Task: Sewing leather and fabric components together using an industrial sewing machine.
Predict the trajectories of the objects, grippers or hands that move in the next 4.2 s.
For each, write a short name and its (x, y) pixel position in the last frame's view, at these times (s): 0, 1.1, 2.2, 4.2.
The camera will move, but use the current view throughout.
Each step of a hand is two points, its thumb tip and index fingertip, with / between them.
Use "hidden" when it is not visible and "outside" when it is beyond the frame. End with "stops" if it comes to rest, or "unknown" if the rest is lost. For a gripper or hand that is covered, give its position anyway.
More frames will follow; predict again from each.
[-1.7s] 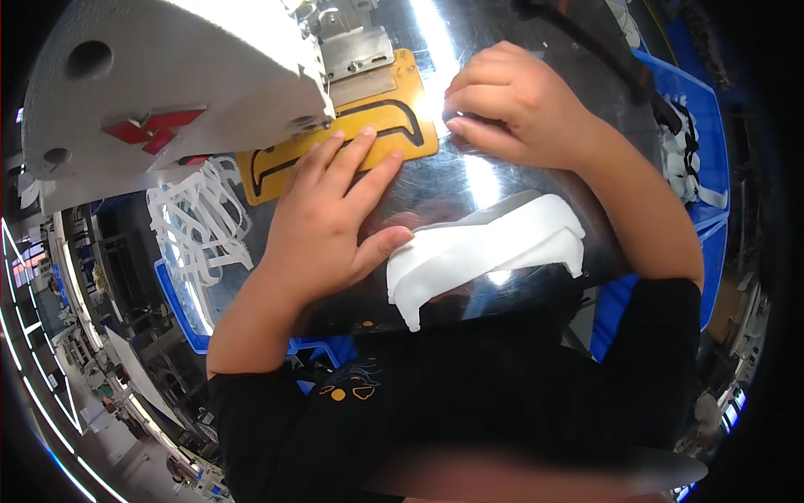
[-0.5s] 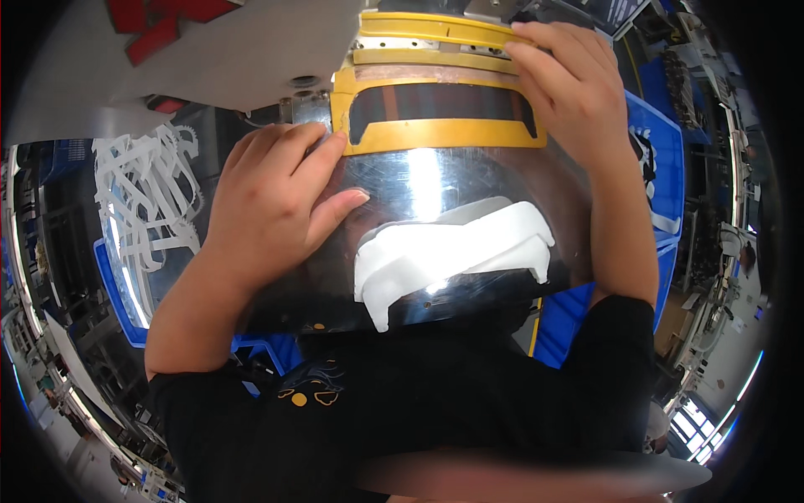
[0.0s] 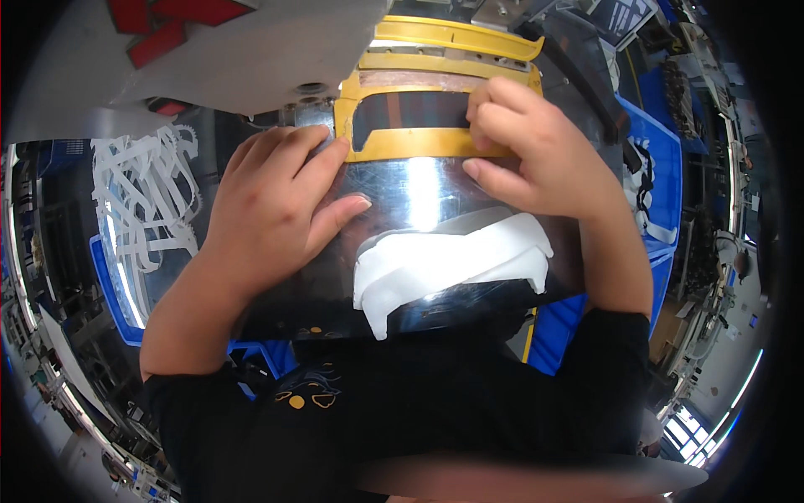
black leather piece: (433, 111) (124, 200) hidden hidden
white cut-out reinforcement strip: hidden hidden (104, 256) (444, 111)
left hand: (348, 202)/(336, 144) (88, 284)/(89, 269) (97, 277)/(100, 283) (350, 193)/(348, 134)
right hand: (475, 167)/(494, 148) (522, 108)/(515, 76) (499, 108)/(487, 81) (505, 115)/(543, 126)

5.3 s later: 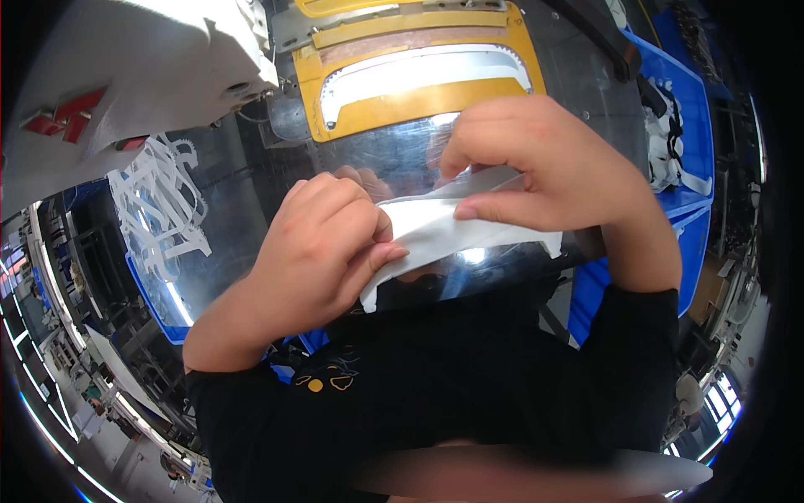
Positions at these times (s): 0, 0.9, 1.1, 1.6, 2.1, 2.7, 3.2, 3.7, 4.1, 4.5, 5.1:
white curved fabric piece: (440, 218) (431, 188) (432, 156) (424, 66) (424, 76) (423, 66) (423, 124) (417, 75) (417, 73) (417, 77) (420, 78)
left hand: (399, 257)/(376, 237) (305, 260)/(325, 236) (289, 226)/(308, 192) (310, 139)/(310, 108) (345, 147)/(316, 94) (351, 157)/(337, 119) (362, 167)/(324, 116) (318, 115)/(318, 119) (343, 166)/(337, 126) (344, 170)/(335, 121) (329, 170)/(326, 123)
right hand: (466, 208)/(466, 170) (536, 175)/(538, 171) (534, 135)/(538, 146) (496, 52)/(495, 60) (532, 97)/(523, 70) (489, 54)/(484, 40) (539, 97)/(522, 72) (480, 56)/(482, 55) (480, 56)/(482, 59) (484, 59)/(494, 55) (491, 69)/(522, 81)

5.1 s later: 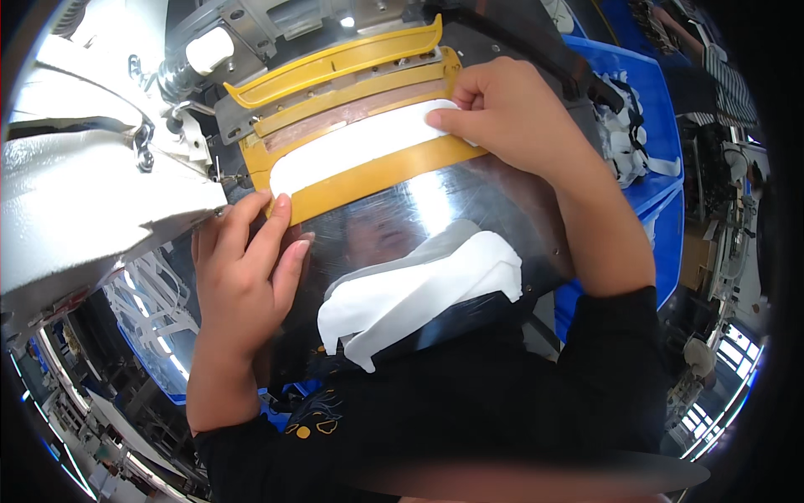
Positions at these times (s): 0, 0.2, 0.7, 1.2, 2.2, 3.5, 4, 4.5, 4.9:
black leather piece: hidden hidden hidden (521, 24) (519, 32) (342, 148) (360, 143) (372, 136) (369, 139)
right hand: (432, 118)/(466, 121) (438, 120)/(471, 122) (495, 141)/(474, 131) (502, 22)/(512, 4) (530, 39)/(525, 31) (344, 137)/(350, 124) (381, 124)/(397, 103) (426, 116)/(463, 117) (475, 134)/(475, 115)

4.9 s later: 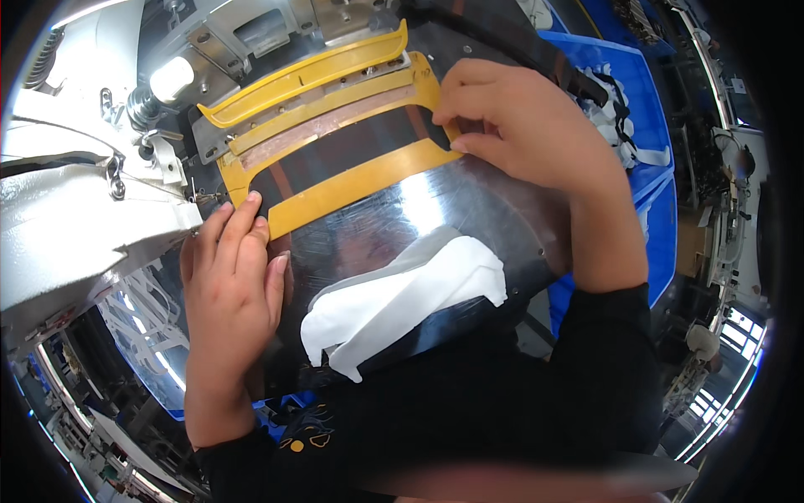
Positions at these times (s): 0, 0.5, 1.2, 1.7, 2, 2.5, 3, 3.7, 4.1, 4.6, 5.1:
yellow hinged sewing template: (337, 142) (337, 142) (344, 146) (277, 174) (275, 176) (270, 175) (297, 166) (323, 114) (320, 100) (314, 104) (309, 115)
black leather piece: (345, 150) (341, 149) (339, 170) (279, 195) (277, 195) (277, 195) (298, 187) (305, 136) (301, 125) (299, 127) (295, 138)
left hand: (269, 258)/(258, 228) (269, 266)/(258, 232) (299, 278)/(280, 242) (310, 278)/(277, 216) (316, 284)/(275, 215) (316, 288)/(273, 214) (337, 288)/(301, 211) (339, 290)/(302, 216) (307, 265)/(262, 205) (285, 250)/(236, 200) (282, 255)/(238, 204)
right hand: (452, 138)/(453, 119) (476, 164)/(452, 143) (486, 48)/(452, 63) (399, 193)/(372, 176) (393, 198)/(362, 183) (387, 202)/(361, 183) (384, 201)/(356, 177) (387, 153)/(367, 129) (381, 137)/(363, 118) (378, 139)/(359, 117) (372, 156)/(350, 132)

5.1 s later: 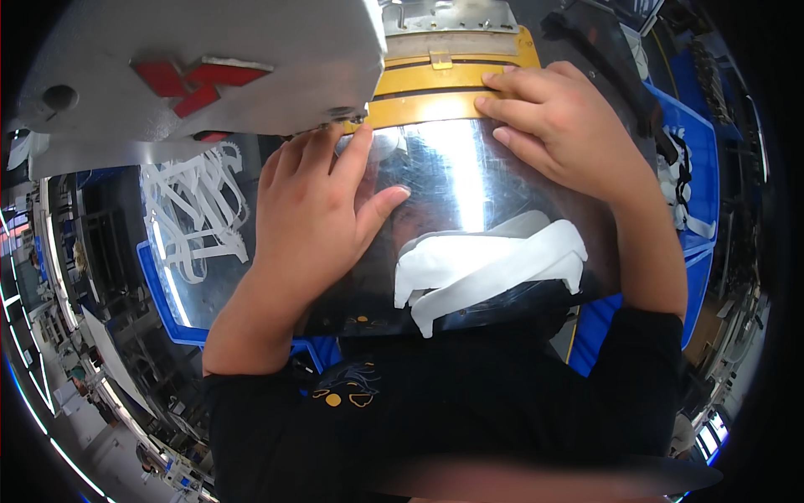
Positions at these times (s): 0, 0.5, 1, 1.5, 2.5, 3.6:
yellow hinged sewing template: (440, 79) (413, 88) (379, 91) (365, 93) (357, 85) (311, 134)
black leather piece: (440, 91) (413, 100) (384, 105) (372, 104) hidden hidden
left hand: (389, 192)/(363, 129) (381, 192)/(355, 122) (372, 207)/(354, 126) (360, 210)/(344, 127) (356, 198)/(343, 115) (364, 223)/(345, 137)
right hand: (502, 131)/(488, 104) (480, 139)/(465, 115) (472, 145)/(455, 118) (457, 156)/(428, 120) stops

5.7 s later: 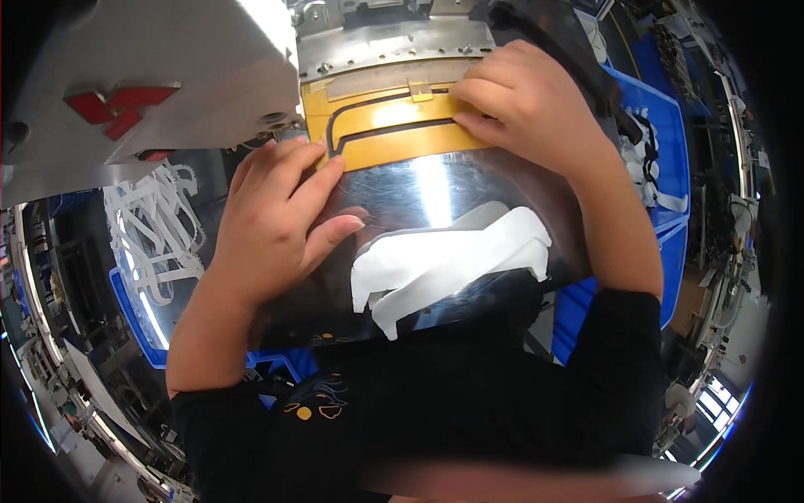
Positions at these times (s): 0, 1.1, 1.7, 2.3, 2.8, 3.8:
yellow hinged sewing template: (415, 113) (419, 106) (402, 115) (426, 96) (421, 93) (421, 103)
black leather piece: (417, 126) (419, 110) (420, 190) (115, 330) hidden hidden
left hand: (357, 222)/(333, 162) (348, 210)/(331, 152) (336, 226)/(320, 181) (117, 353)/(116, 353) (136, 217)/(128, 204) (271, 245)/(260, 227)
right hand: (463, 110)/(469, 101) (469, 105)/(489, 90) (551, 168)/(564, 160) (512, 67)/(508, 63) (494, 78)/(491, 71) (465, 206)/(460, 174)

